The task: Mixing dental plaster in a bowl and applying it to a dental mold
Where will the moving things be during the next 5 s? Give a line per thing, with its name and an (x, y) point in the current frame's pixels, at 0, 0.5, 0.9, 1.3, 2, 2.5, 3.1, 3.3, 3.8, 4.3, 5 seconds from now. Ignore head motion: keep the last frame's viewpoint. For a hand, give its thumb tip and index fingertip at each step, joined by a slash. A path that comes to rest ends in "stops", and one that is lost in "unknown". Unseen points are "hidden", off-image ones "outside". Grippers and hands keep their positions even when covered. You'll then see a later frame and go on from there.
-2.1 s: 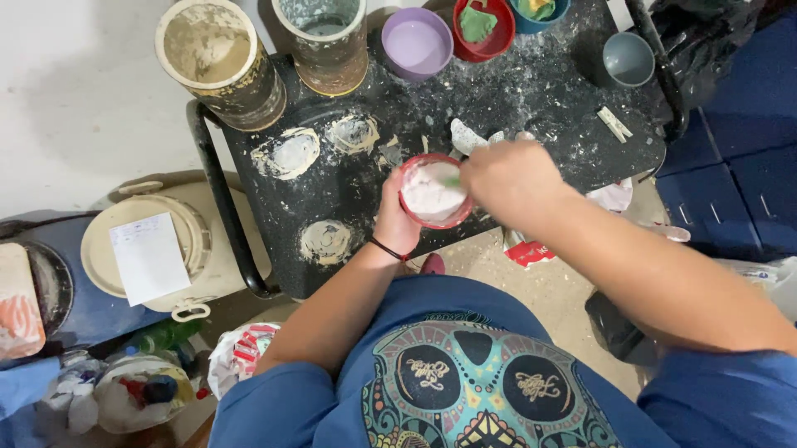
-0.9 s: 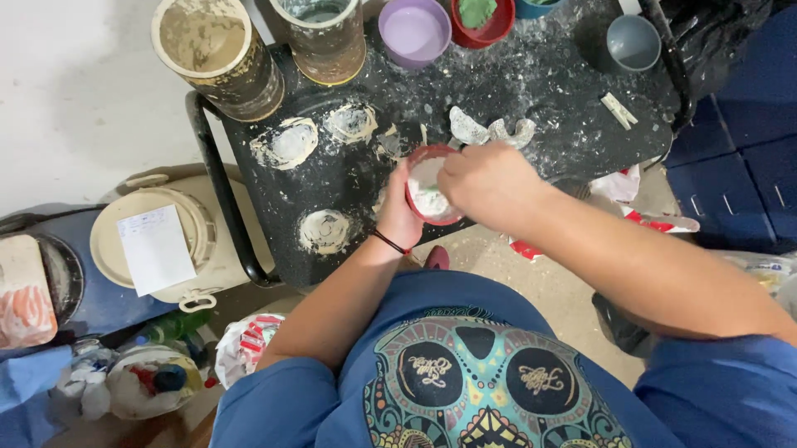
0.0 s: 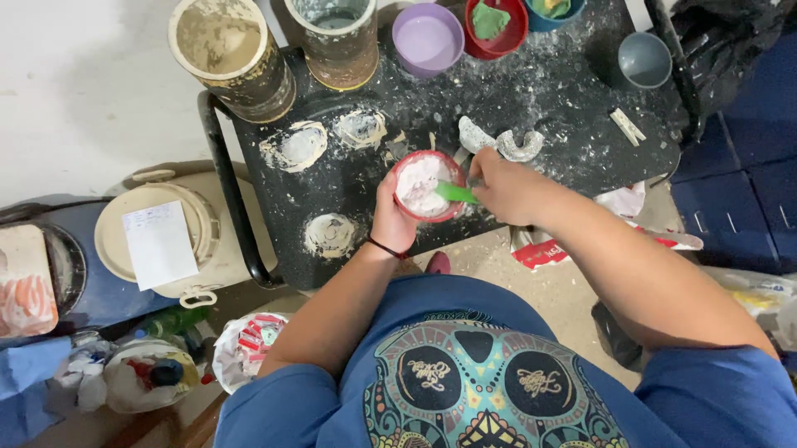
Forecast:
red rubber mixing bowl: (428, 187) (396, 179) (400, 175) (426, 182) (427, 187) (426, 187) (406, 191) (395, 191) (417, 173) (449, 184) (420, 177)
green spatula: (456, 193) (440, 181) (444, 181) (471, 198) (473, 205) (472, 206) (449, 205) (440, 200) (437, 175) (470, 171) (439, 194)
purple water bowl: (428, 40) (425, 39) (444, 72) (484, 122) (487, 135) (485, 132) (441, 52) (422, 44) stops
left hand: (392, 173)/(418, 159) (358, 172)/(387, 153) (362, 163)/(392, 146) (392, 157)/(427, 148) (396, 157)/(429, 148) (395, 159)/(428, 150) (362, 174)/(398, 162) (346, 178)/(384, 163) (383, 158)/(402, 146) (420, 167)/(440, 151) (396, 159)/(417, 141)
right hand: (472, 192)/(478, 180) (429, 80)/(437, 65) (457, 116)/(470, 100) (502, 166)/(523, 146) (508, 171)/(531, 162) (506, 167)/(531, 156) (449, 90)/(462, 85) (429, 75)/(438, 74) (470, 174)/(466, 176) (492, 175)/(503, 181) (464, 194)/(474, 202)

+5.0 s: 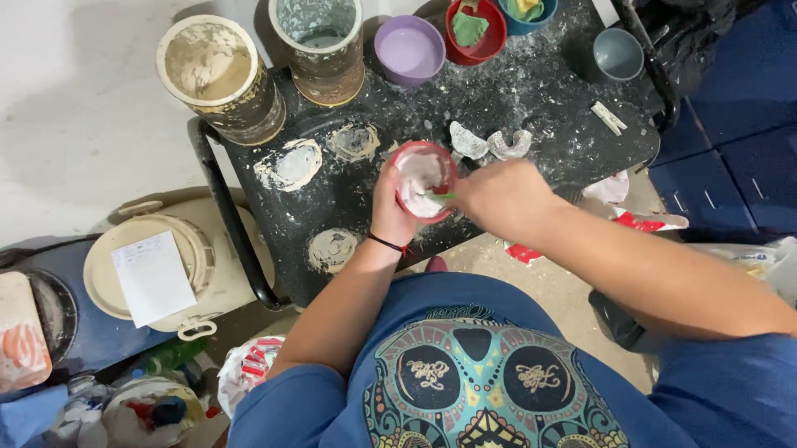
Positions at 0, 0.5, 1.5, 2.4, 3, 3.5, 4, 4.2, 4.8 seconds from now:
red rubber mixing bowl: (422, 182) (428, 181) (398, 170) (419, 172) (421, 178) (405, 190) (398, 185) (421, 173) (479, 191)
green spatula: (443, 197) (454, 193) (439, 185) (455, 198) (458, 206) (439, 218) (438, 205) (444, 185) (512, 177)
purple water bowl: (410, 51) (410, 51) (410, 51) (478, 111) (477, 127) (428, 72) (406, 46) stops
left hand: (398, 166)/(415, 147) (401, 162)/(414, 146) (363, 165)/(384, 147) (382, 150)/(416, 140) (387, 155)/(414, 142) (367, 172)/(395, 161) (359, 170)/(385, 155) (386, 160)/(404, 143) (465, 159)/(488, 158)
right hand: (468, 194)/(479, 201) (472, 193)/(487, 199) (427, 92)/(435, 58) (497, 154)/(521, 134) (496, 162)/(521, 147) (440, 106)/(453, 98) (422, 98)/(434, 86) (459, 205)/(471, 187) (521, 180)/(540, 188)

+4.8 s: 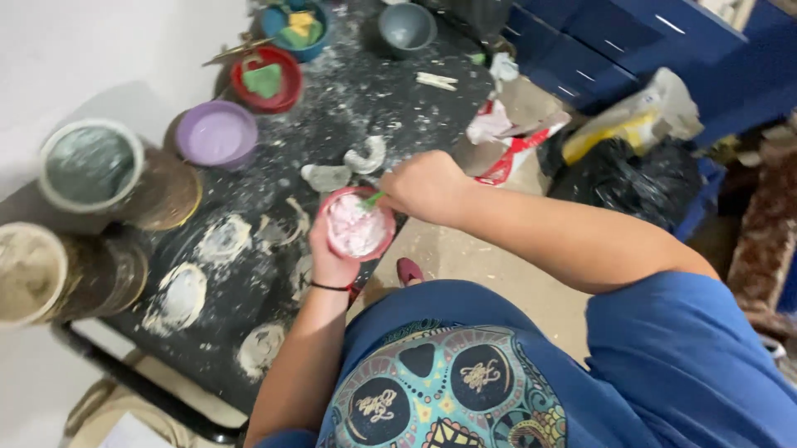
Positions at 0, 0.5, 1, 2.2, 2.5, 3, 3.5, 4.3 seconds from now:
red rubber mixing bowl: (357, 224) (369, 220) (356, 212) (353, 231) (357, 212) (326, 217) (309, 225) (287, 260)
green spatula: (372, 199) (366, 208) (357, 215) (368, 191) (360, 183) (350, 226) (342, 259) (315, 216)
left hand: (325, 207)/(347, 190) (330, 207)/(357, 180) (312, 210)/(339, 172) (343, 233)/(332, 196) (330, 207)/(331, 193) (298, 221)/(294, 197) (296, 224)/(274, 204) (282, 267)/(257, 236)
right hand: (381, 197)/(401, 194) (375, 203)/(394, 202) (372, 206)/(386, 209) (379, 187)/(384, 175) (380, 185)/(384, 181) (352, 226)/(370, 232) (355, 258)/(334, 235) (330, 233)/(331, 218)

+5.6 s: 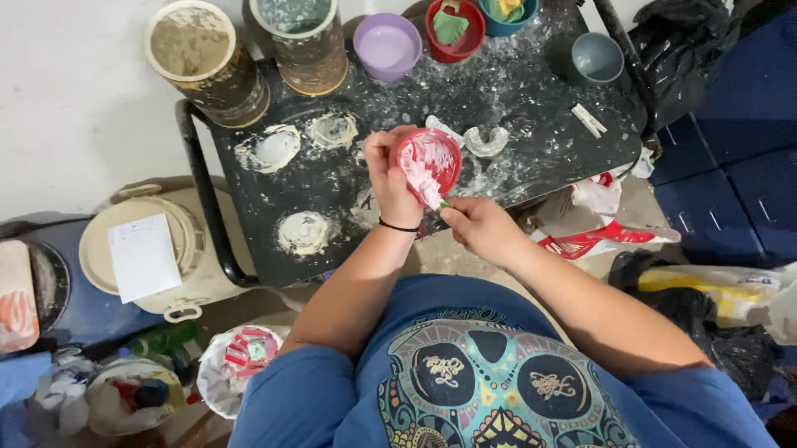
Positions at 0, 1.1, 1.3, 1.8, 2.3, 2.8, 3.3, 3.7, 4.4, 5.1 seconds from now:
red rubber mixing bowl: (427, 163) (431, 143) (441, 162) (435, 163) (456, 169) (422, 149) (422, 155) (431, 159) (425, 151) (451, 158)
green spatula: (441, 203) (450, 195) (472, 135) (466, 136) (474, 133) (435, 201) (434, 167) (462, 146) (458, 159) (485, 120)
left hand: (403, 171)/(394, 144) (432, 149)/(412, 114) (436, 161)/(428, 123) (440, 160)/(434, 125) (450, 160)/(446, 134) (416, 180)/(407, 123) (417, 140)/(403, 118) (422, 141)/(420, 112) (426, 147)/(422, 112) (450, 153)/(437, 121)
right hand: (448, 213)/(441, 215) (454, 207)/(442, 185) (481, 147)/(478, 133) (481, 134)/(476, 127) (496, 122)/(487, 117) (443, 205)/(439, 219) (456, 206)/(444, 180) (480, 163)/(460, 145) (472, 162)/(466, 152) (505, 123)/(495, 108)

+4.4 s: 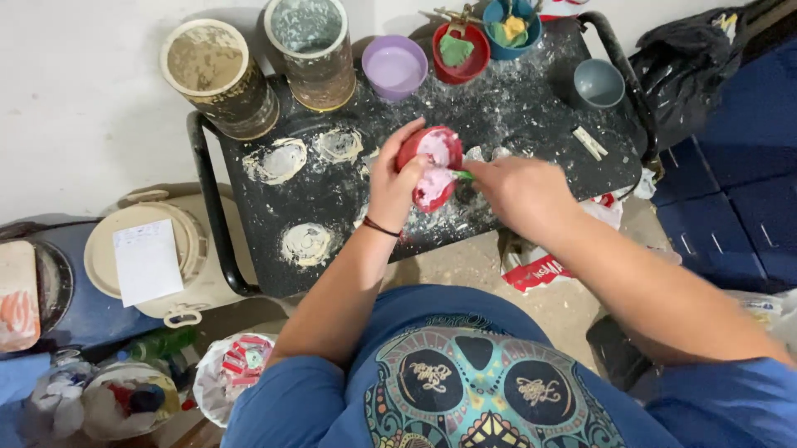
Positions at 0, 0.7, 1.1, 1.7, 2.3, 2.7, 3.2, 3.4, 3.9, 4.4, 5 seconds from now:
red rubber mixing bowl: (431, 167) (456, 174) (435, 168) (441, 170) (448, 160) (444, 170) (471, 187) (461, 175) (433, 167) (433, 180) (430, 174)
green spatula: (462, 175) (490, 139) (441, 217) (441, 214) (464, 181) (480, 169) (496, 152) (500, 137) (457, 211) (487, 195) (481, 201)
left hand: (431, 163)/(428, 128) (455, 170)/(443, 138) (422, 199)/(416, 135) (437, 166)/(421, 131) (448, 171)/(438, 125) (448, 169)/(440, 125) (451, 187)/(447, 150) (456, 169)/(435, 149) (424, 180)/(408, 136) (405, 155)/(418, 148) (412, 152)/(422, 138)
right hand: (477, 179)/(471, 168) (510, 142)/(500, 127) (450, 224)/(445, 236) (451, 241)/(443, 210) (478, 197)/(472, 170) (499, 173)/(492, 159) (522, 135)/(493, 129) (524, 141)/(505, 122) (469, 210)/(460, 214) (524, 205)/(507, 192) (509, 212)/(506, 224)

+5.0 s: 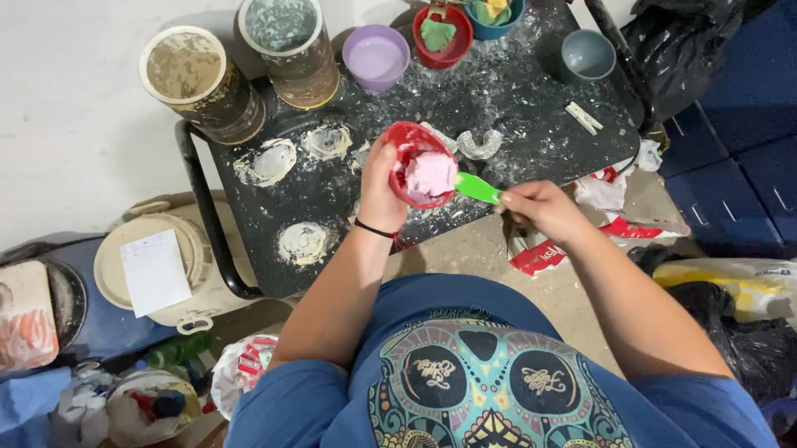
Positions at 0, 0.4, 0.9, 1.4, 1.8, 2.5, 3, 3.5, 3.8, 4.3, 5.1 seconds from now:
red rubber mixing bowl: (418, 164) (459, 189) (478, 196) (464, 164) (465, 166) (468, 161) (447, 165) (392, 162) (392, 154) stops
green spatula: (474, 188) (471, 154) (473, 157) (459, 151) (452, 184) (478, 147) (466, 189) (509, 186) (565, 187) (587, 179) (558, 113)
full-palate dental impression tray: (440, 134) (440, 134) (440, 134) (440, 134) (440, 134) (440, 134) (440, 134) (440, 134) (440, 134) (440, 134) (520, 146)
left hand: (397, 144)/(408, 128) (458, 162)/(463, 145) (465, 175)/(466, 145) (429, 155)/(449, 120) (446, 151)/(455, 119) (464, 148)/(459, 113) (418, 154)/(426, 117) (361, 151)/(371, 136) (363, 148)/(373, 124) (439, 156)/(421, 122) (500, 162)/(516, 153)
right hand: (503, 196)/(501, 208) (501, 139)/(481, 136) (497, 146)/(488, 137) (509, 180)/(497, 161) (497, 207)/(488, 194) (514, 184)/(503, 167) (469, 208)/(468, 193) (521, 200)/(508, 198) (570, 200)/(556, 201) (586, 192)/(581, 191) (539, 138)/(547, 133)

